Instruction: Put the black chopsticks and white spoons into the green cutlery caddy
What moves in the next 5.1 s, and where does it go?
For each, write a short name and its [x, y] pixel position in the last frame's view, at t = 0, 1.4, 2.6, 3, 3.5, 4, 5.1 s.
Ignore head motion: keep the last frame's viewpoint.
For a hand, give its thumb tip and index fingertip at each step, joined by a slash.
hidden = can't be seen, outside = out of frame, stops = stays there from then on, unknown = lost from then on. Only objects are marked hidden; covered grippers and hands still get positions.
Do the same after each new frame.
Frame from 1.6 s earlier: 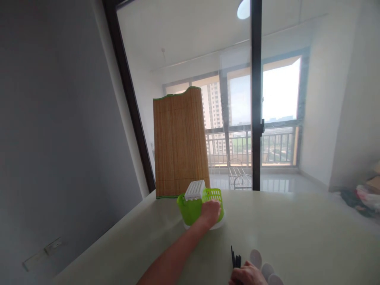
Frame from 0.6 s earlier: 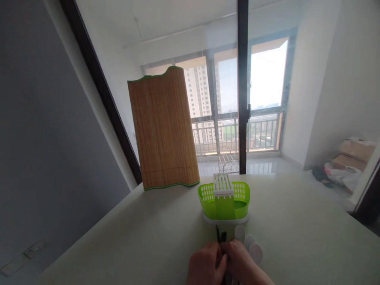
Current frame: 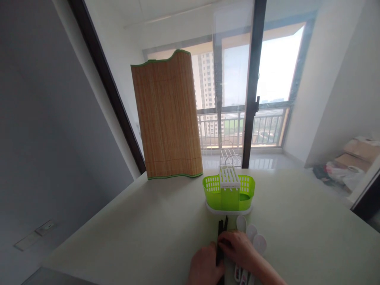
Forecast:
pair of black chopsticks: hidden [199, 168] [220, 176] stops
pair of black chopsticks: [225, 226] [225, 226] [225, 226] [225, 226] [225, 226] [225, 226] [197, 223]

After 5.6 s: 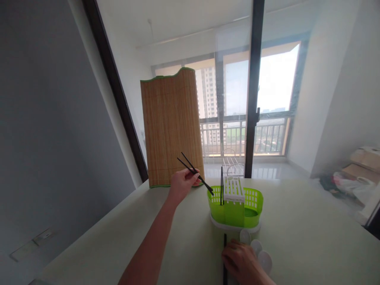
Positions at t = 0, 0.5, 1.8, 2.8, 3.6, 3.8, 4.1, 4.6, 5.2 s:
pair of black chopsticks: [197, 174] [220, 185] [221, 186] [221, 186] hidden hidden hidden hidden hidden
pair of black chopsticks: [225, 260] [225, 260] [213, 242] [205, 185] [221, 187] stops
white spoon: [245, 238] [245, 238] [245, 238] [245, 238] [245, 238] [245, 238] [245, 238] [244, 254] [210, 192]
left hand: [200, 176]/[200, 174] [221, 187]/[220, 188] [206, 256]/[209, 255] [209, 191]/[209, 189] [221, 188]/[221, 182] [218, 187]/[218, 181] [233, 226]/[234, 230] [242, 230]/[239, 236] [206, 186]/[205, 187]
right hand: [227, 257]/[226, 263] [227, 253]/[227, 259] [229, 248]/[227, 253] [227, 253]/[221, 246] [228, 249]/[223, 252] [231, 241]/[226, 242] [247, 223]/[243, 223] [246, 224]/[242, 223] [241, 229]/[238, 229]

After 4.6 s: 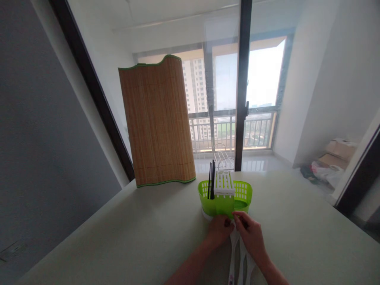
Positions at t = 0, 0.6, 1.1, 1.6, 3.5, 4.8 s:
white spoon: [234, 245] [200, 188] [204, 183] [205, 186] stops
white spoon: [242, 256] [242, 256] [242, 256] [242, 256] [207, 184] [207, 188]
white spoon: [250, 266] [250, 266] [250, 266] [250, 266] [250, 266] [240, 256]
left hand: [232, 222]/[229, 229] [194, 183]/[194, 183] [203, 177]/[201, 179] [203, 182]/[202, 181] [204, 215]/[206, 203] [227, 248]/[223, 253]
right hand: [235, 217]/[232, 216] [231, 222]/[228, 222] [230, 222]/[227, 222] [233, 219]/[231, 218] [211, 179]/[211, 183] [251, 243]/[254, 251]

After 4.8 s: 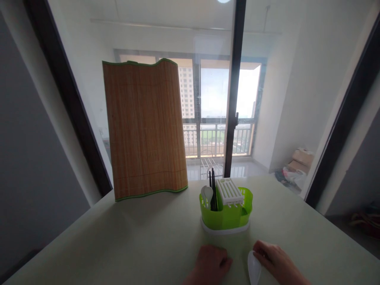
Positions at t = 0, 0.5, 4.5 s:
white spoon: [254, 268] [222, 188] hidden
left hand: [229, 261]/[226, 268] [228, 259]/[226, 267] [226, 253]/[221, 263]
right hand: [254, 251]/[258, 260] [238, 174]/[239, 176] [276, 226]/[269, 222]

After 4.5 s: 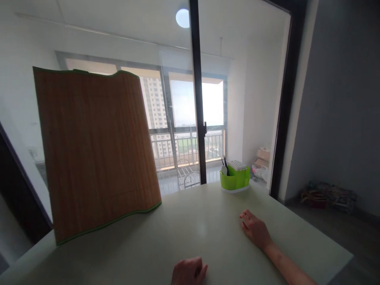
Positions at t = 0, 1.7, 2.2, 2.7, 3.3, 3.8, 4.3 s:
green cutlery caddy: [235, 178] [233, 179] [234, 182] [220, 210] [203, 223] stops
right hand: [245, 222]/[240, 219] [242, 181]/[244, 180] [240, 184]/[244, 184] [231, 217]/[237, 215] [211, 233]/[219, 228] [215, 233]/[216, 229] [217, 234]/[217, 228]

